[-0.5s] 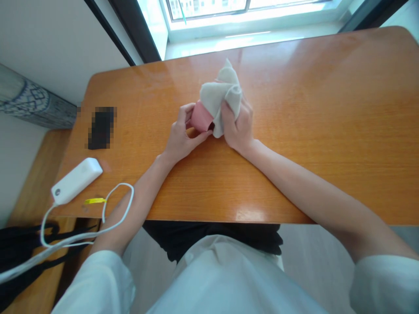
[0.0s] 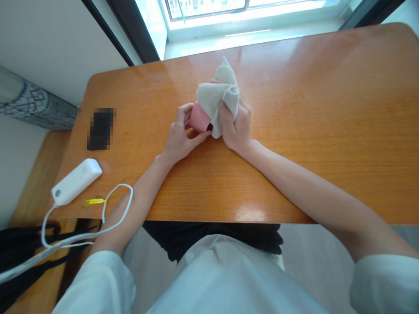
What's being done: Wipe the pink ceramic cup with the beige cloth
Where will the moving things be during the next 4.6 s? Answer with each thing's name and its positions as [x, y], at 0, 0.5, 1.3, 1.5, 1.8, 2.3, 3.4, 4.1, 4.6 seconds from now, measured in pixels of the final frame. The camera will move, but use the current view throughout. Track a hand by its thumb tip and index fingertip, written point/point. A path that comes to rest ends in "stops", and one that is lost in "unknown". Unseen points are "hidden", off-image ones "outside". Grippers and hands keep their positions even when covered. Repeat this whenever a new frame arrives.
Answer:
beige cloth: [219, 95] [218, 97] [226, 97] [208, 99] [224, 97] [221, 97] [206, 102] [226, 96] [224, 98]
right hand: [222, 103]/[210, 100] [219, 108]/[206, 105] [234, 92]/[215, 98] [205, 127]/[196, 107] [230, 95]/[214, 95] [226, 99]/[211, 96] [205, 128]/[196, 112] [235, 90]/[220, 107] [231, 94]/[214, 98]

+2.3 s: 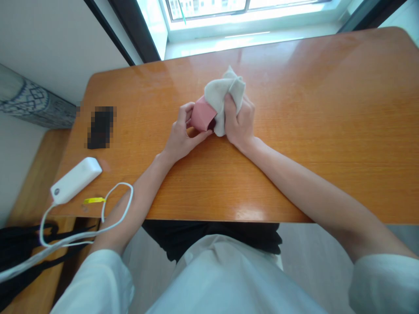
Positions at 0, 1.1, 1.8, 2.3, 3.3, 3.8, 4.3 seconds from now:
pink ceramic cup: [204, 114] hidden [207, 112] [205, 113] [200, 121] stops
beige cloth: [223, 97] [207, 101] [227, 96] [225, 97] [218, 99] stops
right hand: [228, 99]/[213, 96] [206, 128]/[197, 111] [237, 90]/[221, 107] [232, 94]/[215, 98] [214, 112]/[206, 106] [214, 117]/[204, 106] [215, 115]/[209, 110]

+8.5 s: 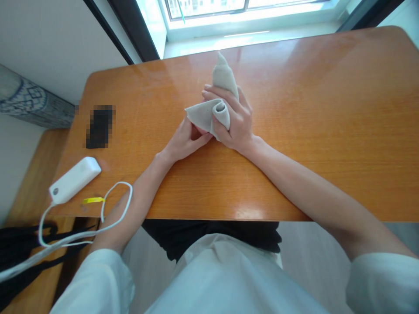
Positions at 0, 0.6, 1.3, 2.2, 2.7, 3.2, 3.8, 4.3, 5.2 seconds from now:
beige cloth: [215, 101] [226, 98] [224, 97] [228, 94] [227, 95] [225, 96] [204, 103] [200, 105] [206, 102]
left hand: [213, 137]/[206, 116] [210, 133]/[199, 105] [214, 135]/[198, 109] [213, 134]/[198, 107] [214, 135]/[198, 106] [212, 134]/[198, 105] [210, 133]/[196, 107] stops
right hand: [214, 119]/[201, 97] [234, 84]/[226, 111] [232, 91]/[217, 107] [238, 83]/[219, 103] [236, 87]/[218, 101] [230, 91]/[216, 102] [205, 126]/[192, 106] [203, 132]/[189, 105] [199, 133]/[186, 105]

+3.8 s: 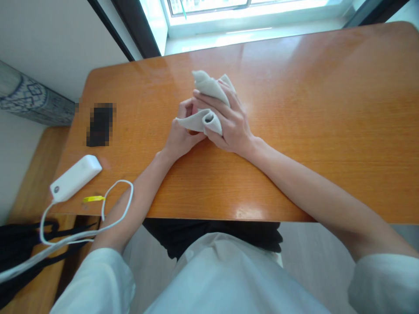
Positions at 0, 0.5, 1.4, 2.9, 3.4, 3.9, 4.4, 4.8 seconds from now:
pink ceramic cup: hidden hidden hidden hidden hidden [199, 103] [202, 113] [200, 105]
beige cloth: [206, 100] [203, 103] [208, 99] [199, 95] [210, 94] [218, 94] stops
left hand: [212, 132]/[198, 104] [213, 131]/[197, 105] [212, 132]/[198, 107] [211, 130]/[198, 116] [213, 132]/[199, 103] stops
right hand: [207, 124]/[194, 104] [205, 130]/[191, 102] [201, 132]/[188, 103] [192, 121]/[182, 103] [208, 117]/[193, 98] [213, 110]/[199, 91] [222, 99]/[209, 86] [218, 108]/[203, 88]

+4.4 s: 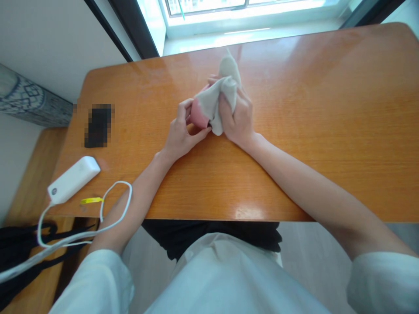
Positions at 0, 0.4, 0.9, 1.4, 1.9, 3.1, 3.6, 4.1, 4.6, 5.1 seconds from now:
beige cloth: [220, 94] [218, 95] [222, 94] [223, 97] [218, 97] [226, 101] [225, 95] [224, 95] [214, 99] [211, 97]
right hand: [220, 100]/[207, 86] [216, 109]/[201, 89] [223, 99]/[207, 90] [224, 100]/[210, 94] [217, 112]/[200, 95] [232, 87]/[213, 89] [224, 99]/[208, 87] [222, 100]/[207, 88] [212, 114]/[197, 93] [213, 118]/[195, 95]

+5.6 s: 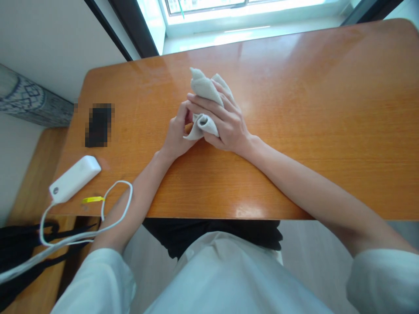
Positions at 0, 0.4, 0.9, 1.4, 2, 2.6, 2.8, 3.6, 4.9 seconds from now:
pink ceramic cup: [190, 116] [191, 114] [193, 111] [195, 107] [205, 106] [207, 106] [206, 109] [200, 123] [208, 109]
beige cloth: [206, 103] [208, 101] [205, 103] [214, 95] [230, 91] [227, 94] [201, 88] [206, 89] [226, 98]
left hand: [209, 127]/[198, 110] [211, 129]/[200, 106] [209, 129]/[200, 109] [211, 129]/[199, 104] [212, 128]/[201, 103] [213, 130]/[200, 102] [210, 128]/[199, 117] [211, 129]/[201, 118] [217, 131]/[203, 105]
right hand: [205, 129]/[187, 105] [208, 126]/[190, 102] [200, 126]/[186, 106] [213, 112]/[196, 93] [231, 84]/[214, 82] [226, 65]/[228, 98] [191, 93]/[195, 103] [203, 87]/[196, 100] [236, 74]/[218, 96]

